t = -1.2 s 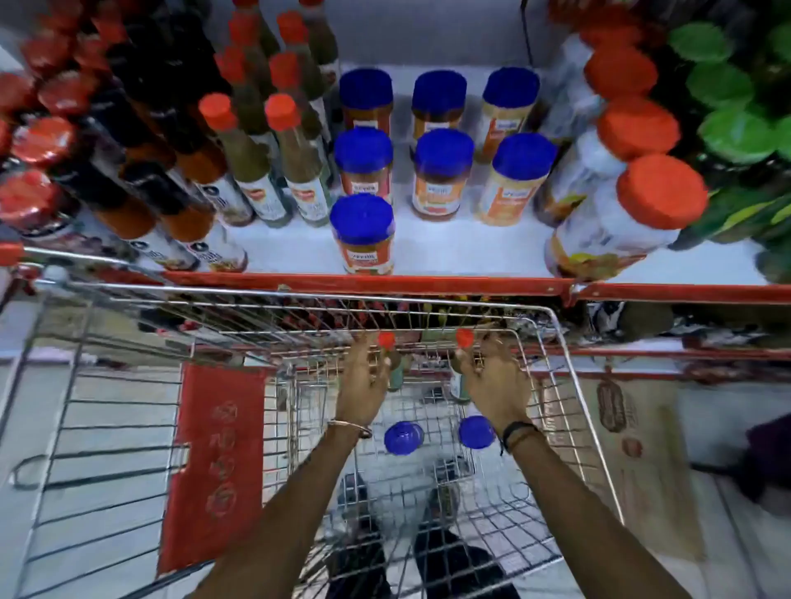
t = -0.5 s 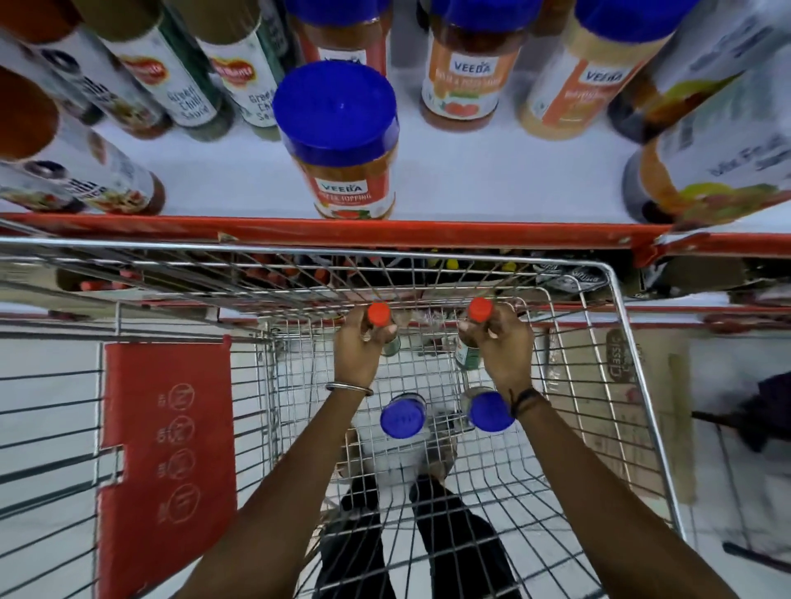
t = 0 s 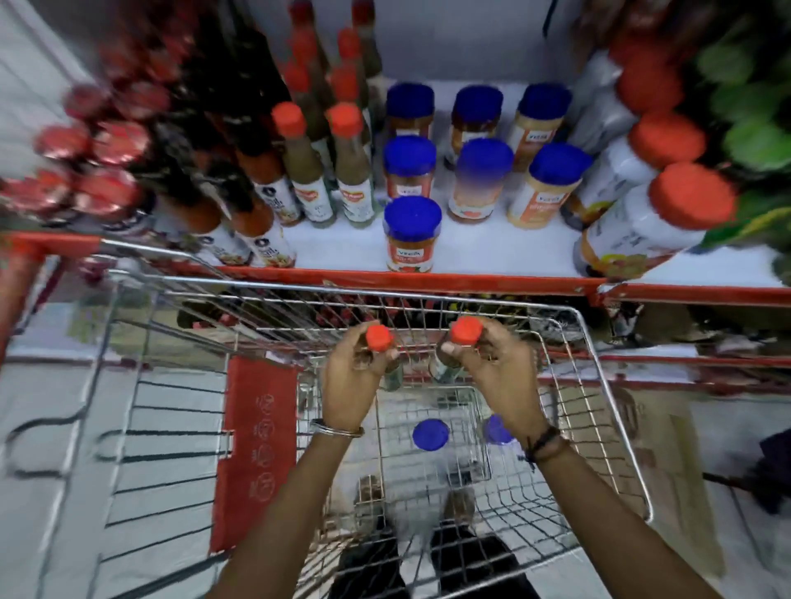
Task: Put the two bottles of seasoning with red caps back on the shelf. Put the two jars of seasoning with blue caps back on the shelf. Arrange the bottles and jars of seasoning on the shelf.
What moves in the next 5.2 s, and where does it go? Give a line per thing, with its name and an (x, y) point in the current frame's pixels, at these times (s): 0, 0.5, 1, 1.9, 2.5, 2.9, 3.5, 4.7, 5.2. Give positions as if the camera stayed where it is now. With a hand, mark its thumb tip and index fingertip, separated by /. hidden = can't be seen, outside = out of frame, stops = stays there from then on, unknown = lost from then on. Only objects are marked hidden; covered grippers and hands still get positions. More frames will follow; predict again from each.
red-capped green sauce bottle: (386, 359) (296, 240) (312, 226) (314, 218) (314, 218) (314, 218) (314, 218) hidden (311, 226)
red-capped green sauce bottle: (452, 352) (362, 231) (354, 219) stops
blue-capped seasoning jar: (430, 433) (430, 433) (430, 433) (430, 433) (441, 435) (460, 404) (522, 246) (487, 238) (487, 238)
blue-capped seasoning jar: (497, 429) (497, 429) (497, 429) (495, 430) (493, 431) (513, 398) (590, 240) (555, 241) (555, 241)
left hand: (399, 351)/(384, 323) (304, 214)/(269, 166) (317, 203)/(293, 165) (423, 384)/(416, 357) (439, 455)/(438, 415) (456, 426)/(459, 383) (528, 265)/(530, 205) (344, 178)/(347, 143) (297, 195)/(311, 166)
right hand: (444, 348)/(454, 322) (341, 204)/(361, 148) (334, 195)/(347, 162) (464, 400)/(469, 377) (508, 448)/(494, 416) (524, 419)/(515, 379) (586, 262)/(599, 190) (428, 220)/(442, 188) (335, 184)/(347, 168)

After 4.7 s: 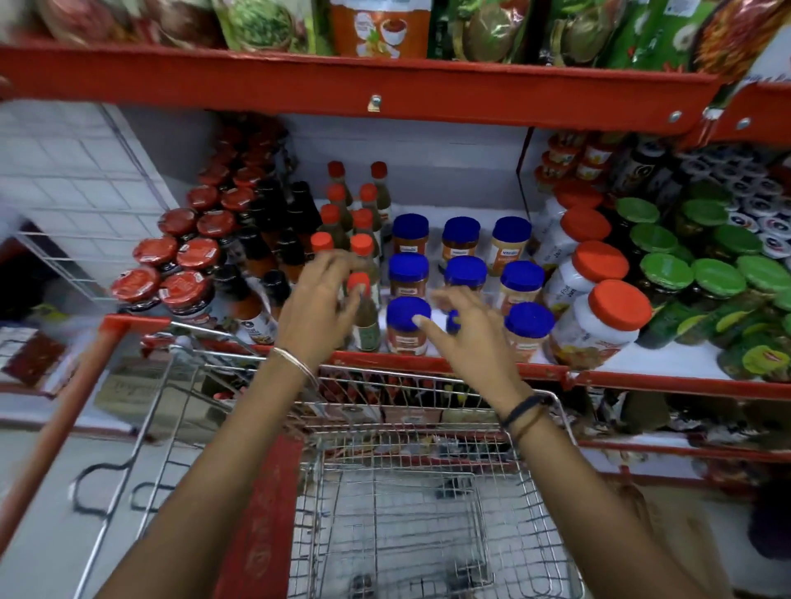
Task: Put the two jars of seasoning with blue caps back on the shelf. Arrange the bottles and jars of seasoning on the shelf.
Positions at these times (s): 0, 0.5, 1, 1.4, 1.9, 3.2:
left hand: (358, 286)/(362, 264) (323, 294)/(334, 273) (334, 293)/(325, 254) (328, 299)/(317, 287) (337, 313)/(316, 287) (486, 377)/(481, 344)
right hand: (417, 317)/(428, 294) (351, 287)/(361, 276) (343, 302)/(355, 265) (346, 304)/(359, 293) (358, 308)/(374, 287) (567, 366)/(544, 351)

